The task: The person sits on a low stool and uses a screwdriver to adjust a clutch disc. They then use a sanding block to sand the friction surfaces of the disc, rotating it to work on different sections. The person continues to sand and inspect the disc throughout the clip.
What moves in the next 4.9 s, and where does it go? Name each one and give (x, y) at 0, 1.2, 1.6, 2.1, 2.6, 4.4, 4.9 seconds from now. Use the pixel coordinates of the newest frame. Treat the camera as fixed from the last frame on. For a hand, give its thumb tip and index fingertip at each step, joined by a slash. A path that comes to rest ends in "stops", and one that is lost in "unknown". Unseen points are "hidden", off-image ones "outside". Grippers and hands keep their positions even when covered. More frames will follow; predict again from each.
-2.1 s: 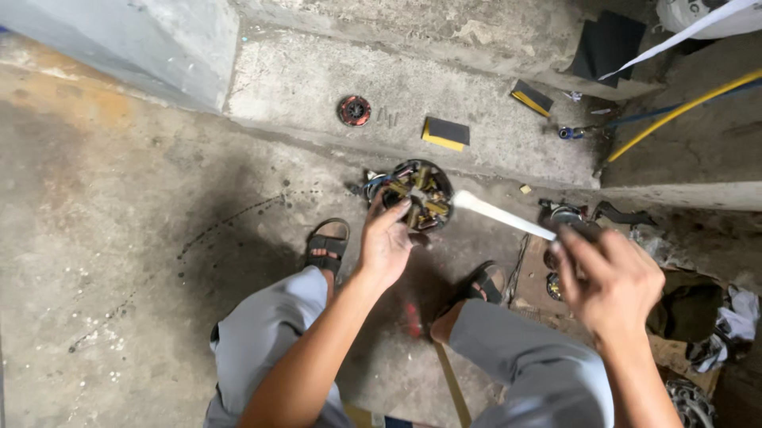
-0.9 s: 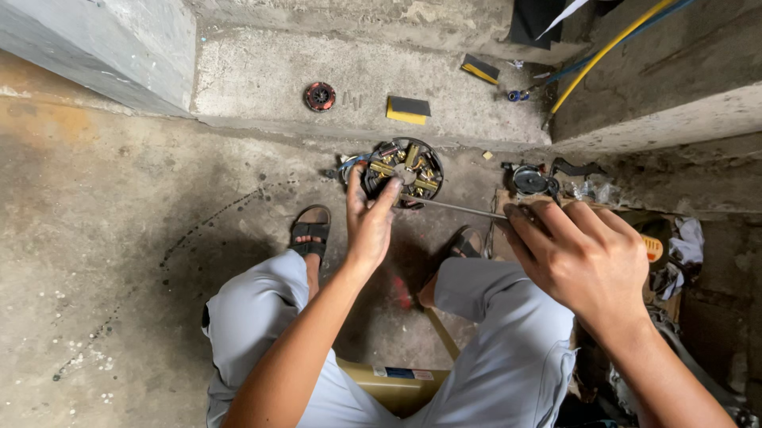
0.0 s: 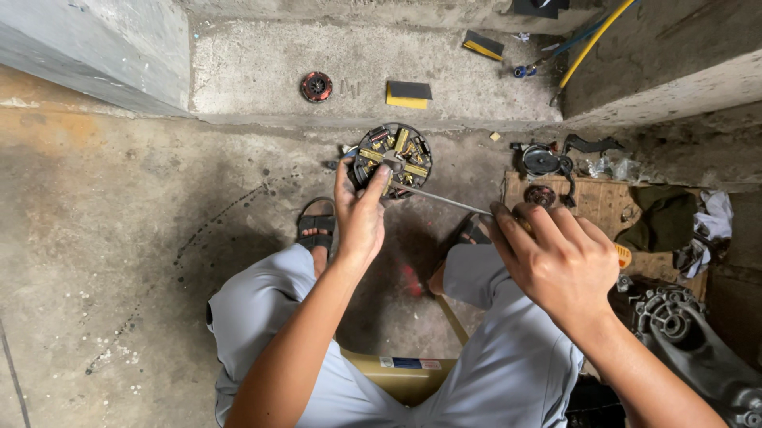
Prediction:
round disc assembly with brass parts: (392, 159) (373, 156) (356, 158) (340, 155) (353, 150) hidden hidden
orange-handled screwdriver: (512, 220) (498, 161) (448, 104) (442, 67) stops
folded gray and yellow sandpaper: (408, 94) (408, 94) (408, 94) (357, 79) (385, 67) hidden hidden
left hand: (382, 171)/(368, 153) (364, 165)/(349, 147) (346, 171)/(330, 160) (335, 166)/(321, 160) (342, 167)/(323, 154) unknown
right hand: (494, 221)/(504, 213) (482, 160)/(489, 149) (441, 102)/(447, 93) (352, 98)/(360, 54) (389, 73)/(397, 24) unknown

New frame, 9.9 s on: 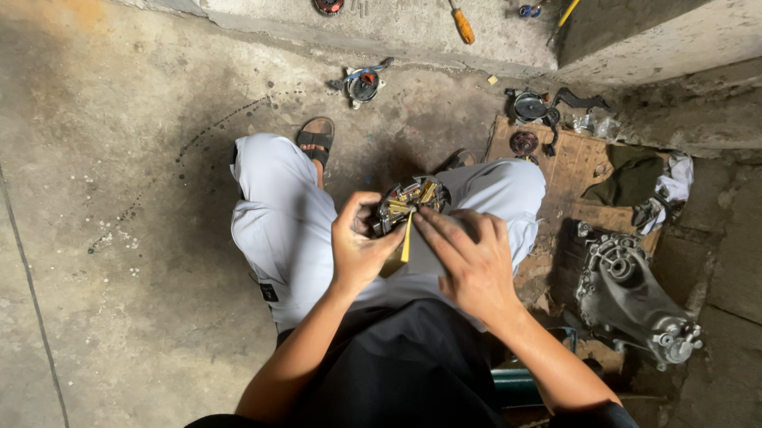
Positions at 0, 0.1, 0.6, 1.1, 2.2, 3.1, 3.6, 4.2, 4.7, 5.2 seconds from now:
round disc assembly with brass parts: (412, 204) (411, 206) (416, 207) (417, 204) (415, 204) (411, 205) (407, 206) (409, 195) (397, 198) (394, 199)
folded gray and yellow sandpaper: (424, 241) (425, 248) (467, 191) (462, 196) (461, 200) (456, 199) (454, 199) (440, 223) (436, 218) (421, 228)
right hand: (449, 264)/(418, 217) (451, 264)/(426, 219) (440, 214)/(444, 195) (440, 209)/(438, 192) (439, 213)/(439, 195) (435, 213)/(434, 196) (433, 212)/(433, 197) (445, 233)/(439, 207) (433, 226)/(430, 205) (429, 240)/(417, 208)

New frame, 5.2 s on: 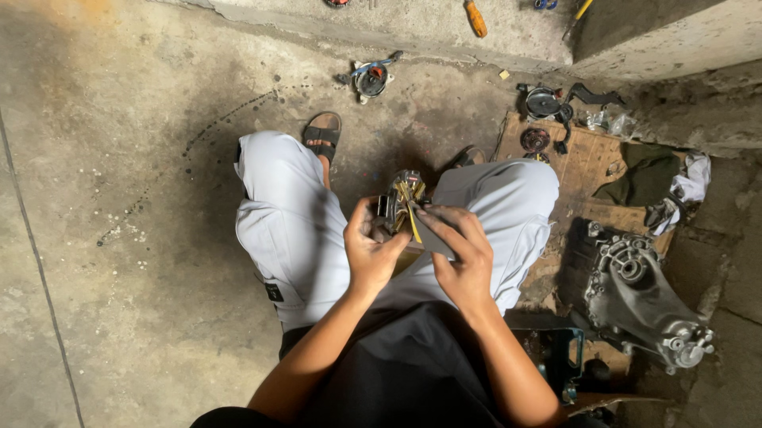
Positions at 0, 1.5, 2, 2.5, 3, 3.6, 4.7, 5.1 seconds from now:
folded gray and yellow sandpaper: (429, 232) (441, 223) (435, 229) stops

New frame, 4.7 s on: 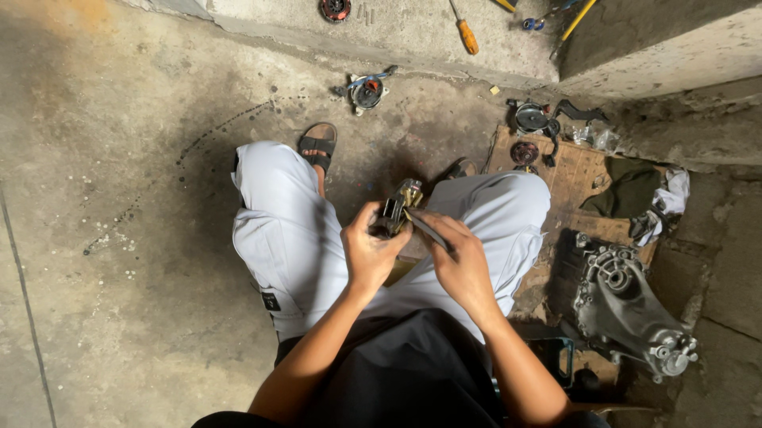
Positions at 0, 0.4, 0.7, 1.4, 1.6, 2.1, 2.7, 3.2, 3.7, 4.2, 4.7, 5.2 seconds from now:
round disc assembly with brass parts: (399, 208) (401, 209) (400, 209) (395, 208) (397, 204) (386, 200) (394, 211) (401, 215) (400, 216) (399, 217) (398, 214) (416, 228)
folded gray and yellow sandpaper: (430, 232) (431, 233) (432, 236) (433, 240) (431, 229) (419, 196) (423, 242) (443, 235) (432, 247) (433, 249) (461, 226) (482, 228)
left hand: (409, 225)/(397, 207) (412, 227)/(400, 207) (411, 226)/(399, 209) (405, 227)/(388, 207) (407, 224)/(390, 202) (395, 222)/(382, 201) (403, 228)/(395, 212) (411, 232)/(395, 217) (405, 239)/(391, 218) (405, 237)/(391, 217) (406, 230)/(392, 216) (414, 243)/(400, 215)
right hand: (434, 244)/(420, 215) (436, 247)/(419, 215) (435, 248)/(421, 217) (422, 245)/(418, 215) (427, 237)/(419, 210) (404, 199)/(395, 178) (424, 247)/(413, 217) (436, 241)/(423, 224) (432, 257)/(423, 230) (429, 256)/(419, 230) (460, 232)/(454, 211) (480, 235)/(474, 215)

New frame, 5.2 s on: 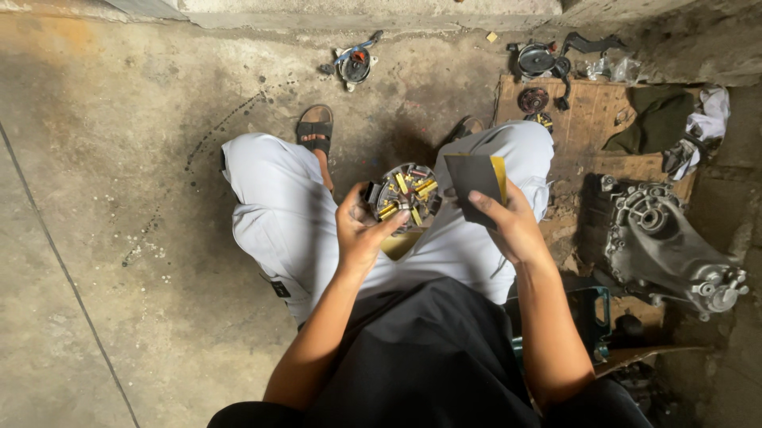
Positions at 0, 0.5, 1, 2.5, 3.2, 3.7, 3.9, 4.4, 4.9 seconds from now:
round disc assembly with brass parts: (406, 197) (420, 196) (429, 214) (429, 212) (437, 214) (431, 222) (435, 217) (431, 203) (422, 188)
folded gray and yellow sandpaper: (476, 187) (457, 180) (454, 187) (467, 190) (475, 194) (467, 199) (473, 196) (492, 205) (456, 229)
left hand: (405, 213)/(388, 187) (405, 223)/(426, 196) (399, 231)/(439, 221) (409, 222)/(407, 204) (423, 234)/(429, 212) (410, 239)/(428, 223) (410, 232)/(415, 212) (402, 213)/(393, 194) (413, 219)/(410, 208)
right hand: (474, 195)/(468, 175) (441, 200)/(434, 185) (445, 215)/(432, 193) (453, 217)/(443, 196) (462, 220)/(449, 201) (455, 227)/(442, 207) (459, 221)/(448, 202) (499, 203)/(486, 186) (452, 234)/(440, 216)

